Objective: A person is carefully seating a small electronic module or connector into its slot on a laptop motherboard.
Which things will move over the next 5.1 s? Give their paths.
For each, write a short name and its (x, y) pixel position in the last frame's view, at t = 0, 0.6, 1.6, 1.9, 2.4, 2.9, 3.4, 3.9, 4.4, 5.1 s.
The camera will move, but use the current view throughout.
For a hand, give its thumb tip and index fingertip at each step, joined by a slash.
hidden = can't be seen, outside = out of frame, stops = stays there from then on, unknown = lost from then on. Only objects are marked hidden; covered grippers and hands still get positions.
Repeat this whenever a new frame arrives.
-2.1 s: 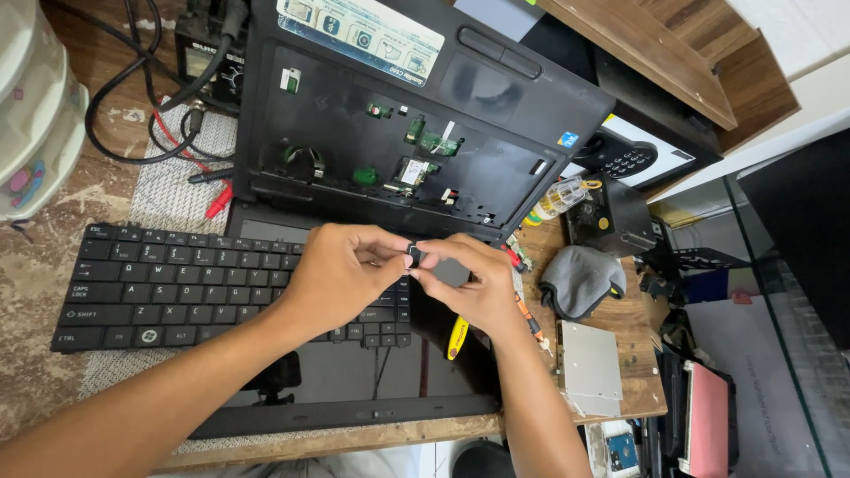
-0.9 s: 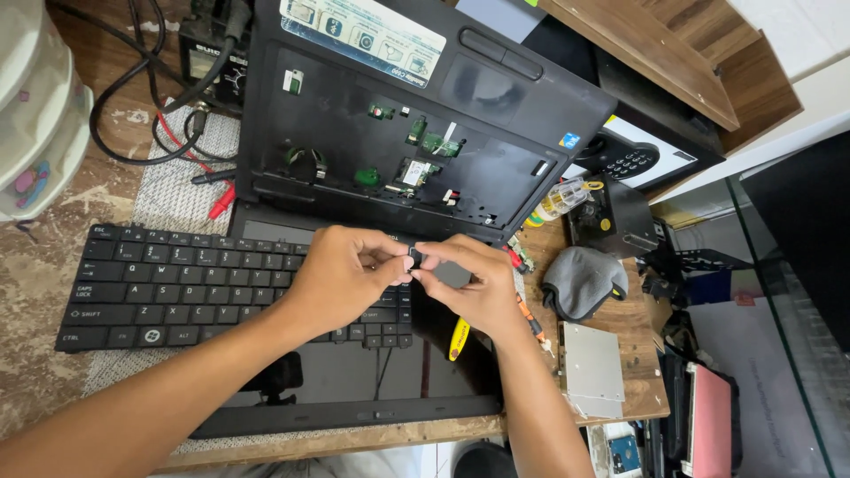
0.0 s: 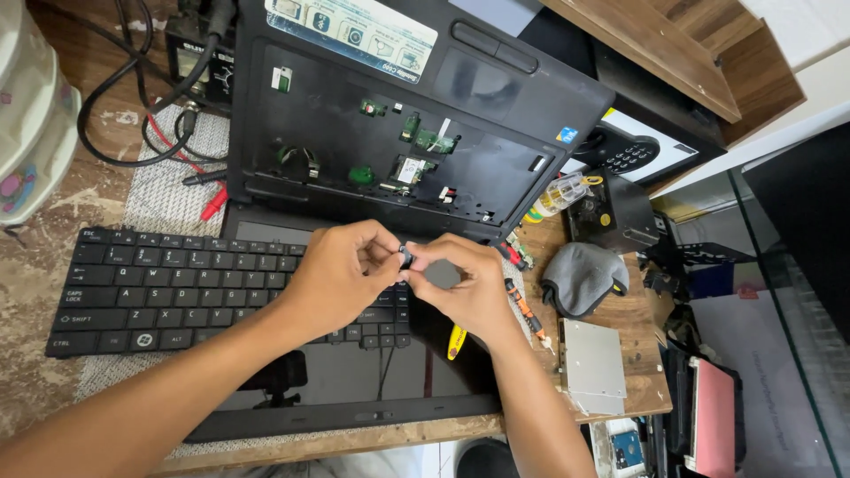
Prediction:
small black keycap: (405, 258) (402, 251) (394, 261) (394, 254) (385, 249) (385, 253) (391, 247) stops
left hand: (400, 258)/(401, 257) (393, 252)/(401, 235) (380, 241)/(391, 233) (390, 261)/(400, 241) (378, 250)/(392, 236) (365, 254)/(384, 247) (374, 273)/(392, 233) (376, 264)/(396, 232) (379, 270)/(408, 243) (371, 266)/(401, 223)
right hand: (405, 273)/(407, 250) (405, 268)/(407, 238) (402, 260)/(401, 251) (400, 253)/(399, 243) (396, 260)/(392, 250) (397, 259)/(393, 252) (401, 246)/(400, 256) (402, 244)/(403, 258) (398, 252)/(392, 253) (394, 253)/(390, 228)

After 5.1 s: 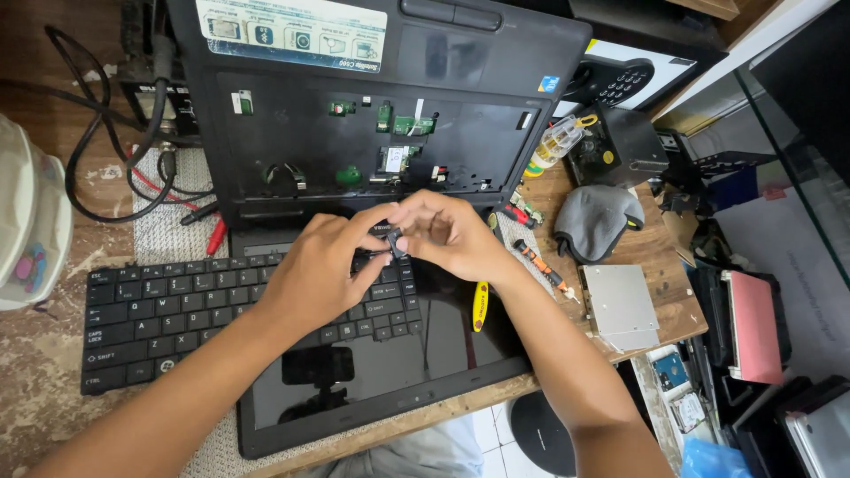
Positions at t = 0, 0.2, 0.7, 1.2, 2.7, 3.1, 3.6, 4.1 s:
left hand: (379, 261)/(398, 213) (378, 252)/(392, 220) (376, 258)/(395, 237) (367, 257)/(388, 244) (366, 261)/(378, 243) (367, 264)/(378, 247) (369, 263)/(377, 246) (367, 262)/(377, 239)

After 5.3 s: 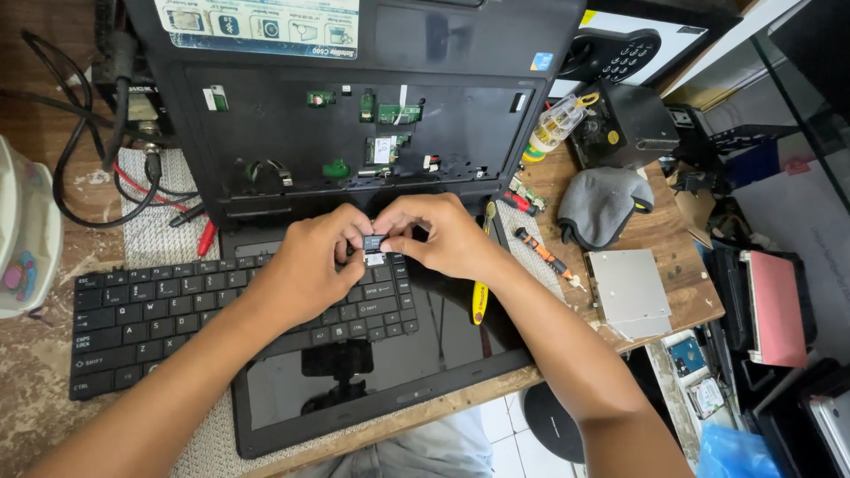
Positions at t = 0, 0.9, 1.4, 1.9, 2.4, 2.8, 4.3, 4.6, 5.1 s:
left hand: (359, 253)/(365, 240) (358, 254)/(360, 247) (359, 252)/(358, 246) (360, 252)/(357, 250) (361, 254)/(364, 240) (361, 254)/(363, 242) (357, 261)/(356, 255) stops
right hand: (382, 244)/(372, 230) (381, 245)/(372, 231) (383, 245)/(372, 231) (385, 245)/(373, 229) (383, 245)/(372, 231) (381, 245)/(370, 233) (384, 250)/(375, 246) (384, 253)/(386, 246) (388, 258)/(392, 249)

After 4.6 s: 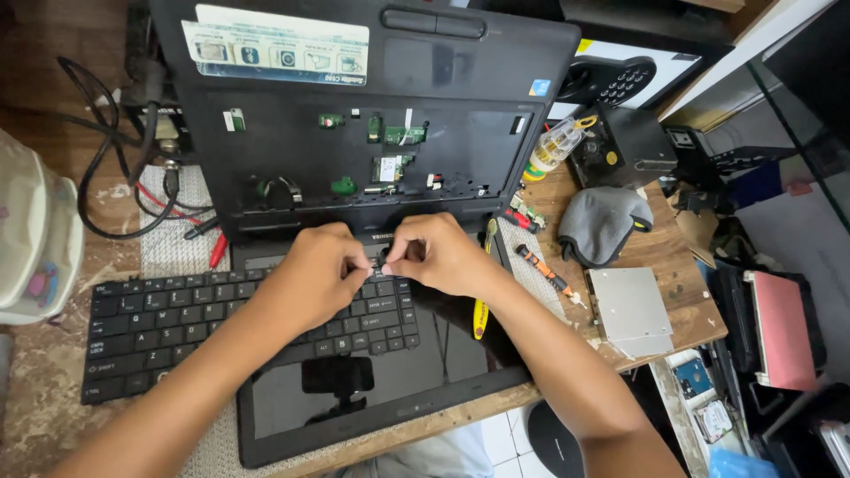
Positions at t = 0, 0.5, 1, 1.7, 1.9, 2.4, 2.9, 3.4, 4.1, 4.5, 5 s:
left hand: (361, 268)/(363, 271) (358, 268)/(363, 267) (356, 280)/(361, 262) (367, 290)/(372, 290) (371, 287)/(371, 286) (370, 289)/(367, 287) (366, 281)/(365, 285) (366, 288)/(369, 271) (364, 277)/(367, 272) stops

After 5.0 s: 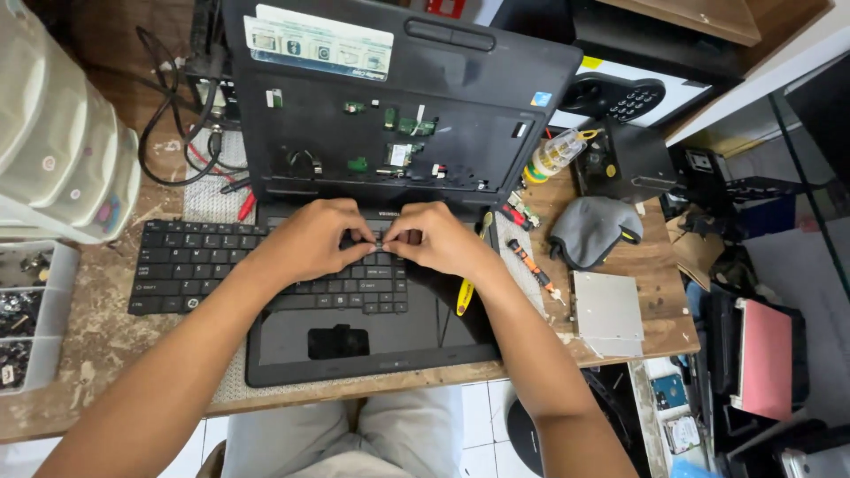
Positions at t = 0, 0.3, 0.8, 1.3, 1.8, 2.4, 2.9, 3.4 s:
left hand: (364, 246)/(368, 239) (363, 250)/(369, 238) (367, 250)/(370, 241) (367, 264)/(369, 237) (366, 250)/(370, 238) (367, 248)/(366, 247) (370, 239)/(372, 236) (370, 231)/(374, 232)

